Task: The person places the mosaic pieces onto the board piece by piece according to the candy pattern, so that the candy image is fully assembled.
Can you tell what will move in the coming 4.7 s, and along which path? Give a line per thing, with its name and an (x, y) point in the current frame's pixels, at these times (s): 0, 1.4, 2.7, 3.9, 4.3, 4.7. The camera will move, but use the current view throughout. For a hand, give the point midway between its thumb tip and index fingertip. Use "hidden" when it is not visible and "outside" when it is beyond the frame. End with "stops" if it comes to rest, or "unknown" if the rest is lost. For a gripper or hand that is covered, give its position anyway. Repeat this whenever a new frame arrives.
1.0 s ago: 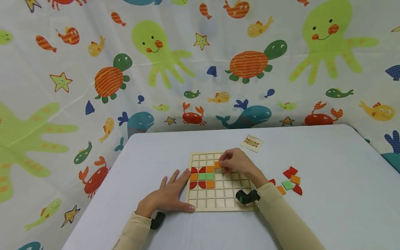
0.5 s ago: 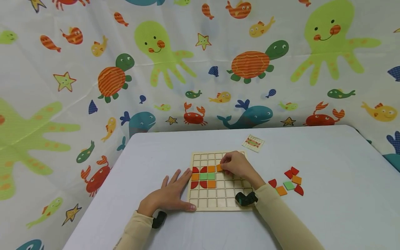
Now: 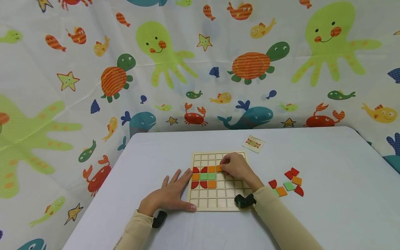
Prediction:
light green square tile: (276, 193) (276, 193) (276, 193) (270, 189) (266, 182) (250, 177)
right hand: (217, 167) (217, 169) (252, 183) (261, 195) (256, 188) (245, 178)

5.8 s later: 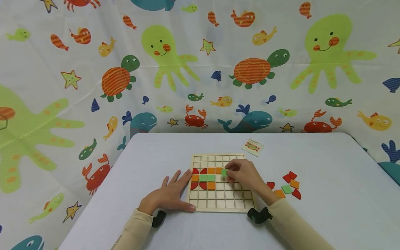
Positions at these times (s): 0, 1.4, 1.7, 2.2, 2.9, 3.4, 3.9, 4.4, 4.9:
right hand: (223, 172) (217, 176) (217, 176) (217, 177) (218, 177) (218, 176) (220, 175) (234, 171) (248, 174)

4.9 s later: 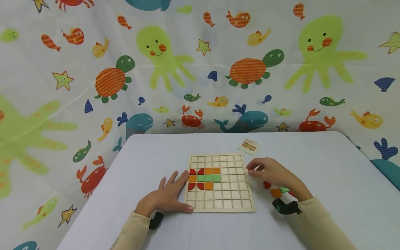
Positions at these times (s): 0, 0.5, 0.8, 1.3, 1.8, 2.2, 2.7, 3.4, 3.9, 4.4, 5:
orange square tile: (276, 193) (276, 193) (276, 193) (276, 193) (273, 190) (271, 189) (265, 184) (246, 181) (235, 182) (226, 181) (217, 182)
right hand: (244, 173) (263, 181) (272, 185) (271, 193) (270, 193) (267, 192) (259, 189) (242, 181) (230, 183) (223, 181) (216, 182)

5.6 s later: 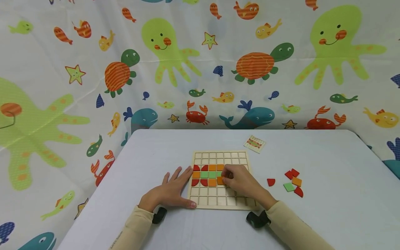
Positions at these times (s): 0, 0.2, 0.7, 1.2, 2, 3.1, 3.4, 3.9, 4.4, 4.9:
red quarter-circle tile: (271, 182) (271, 182) (271, 182) (271, 182) (271, 182) (270, 181) (269, 180) (266, 179) (264, 168) (265, 164)
right hand: (219, 181) (219, 181) (218, 183) (221, 182) (251, 169) (265, 183) (264, 182) (263, 182) (260, 167) (261, 162)

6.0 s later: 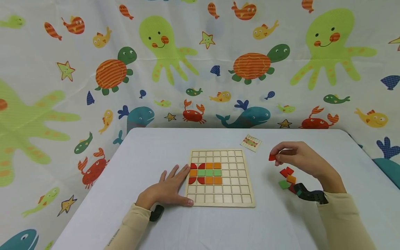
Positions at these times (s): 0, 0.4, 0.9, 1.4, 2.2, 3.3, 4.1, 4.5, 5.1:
red quarter-circle tile: (273, 158) (261, 157) (245, 158) (231, 162) (226, 167) stops
right hand: (269, 157) (257, 159) (243, 159) (229, 163) (225, 167) (222, 166) (232, 162) (254, 166) (279, 183)

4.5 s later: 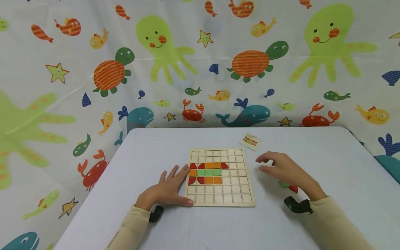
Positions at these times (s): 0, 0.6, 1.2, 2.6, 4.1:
light green square tile: (284, 185) (284, 185) (283, 182) (251, 174) (228, 172)
right hand: (254, 166) (279, 182) (280, 184) (249, 174) (227, 171)

